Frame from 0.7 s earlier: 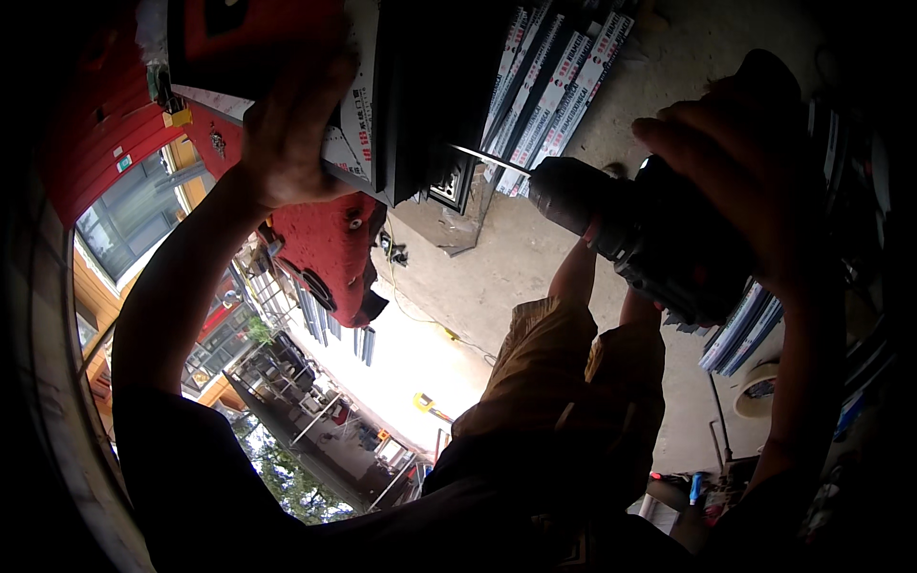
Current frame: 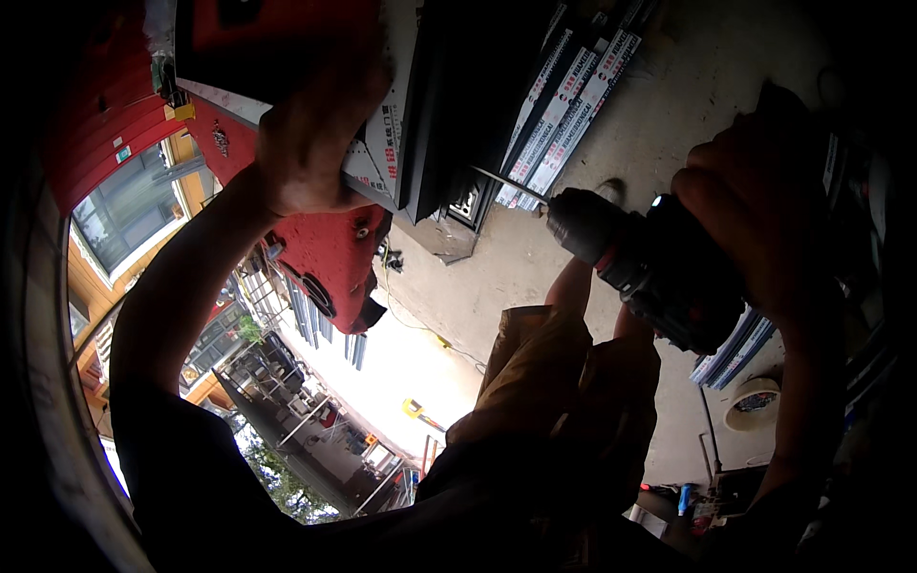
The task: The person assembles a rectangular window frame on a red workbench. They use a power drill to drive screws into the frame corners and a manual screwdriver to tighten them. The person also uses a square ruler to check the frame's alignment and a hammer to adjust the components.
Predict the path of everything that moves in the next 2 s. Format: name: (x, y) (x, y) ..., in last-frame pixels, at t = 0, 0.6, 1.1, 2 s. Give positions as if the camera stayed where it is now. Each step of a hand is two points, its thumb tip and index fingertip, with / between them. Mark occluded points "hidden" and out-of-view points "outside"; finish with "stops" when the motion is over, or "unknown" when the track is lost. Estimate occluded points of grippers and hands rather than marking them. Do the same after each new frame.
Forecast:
black cordless power drill: (662, 265) (739, 281) (704, 309) (559, 375)
black window frame with white protective film: (404, 115) (441, 101) (441, 101) (461, 105)
left hand: (406, 158)/(382, 65) (431, 151)/(411, 47) (423, 161)/(417, 61) (414, 153)/(409, 28)
right hand: (695, 207)/(695, 189) (787, 227)/(768, 187) (671, 307)/(698, 279) (537, 376)/(558, 373)

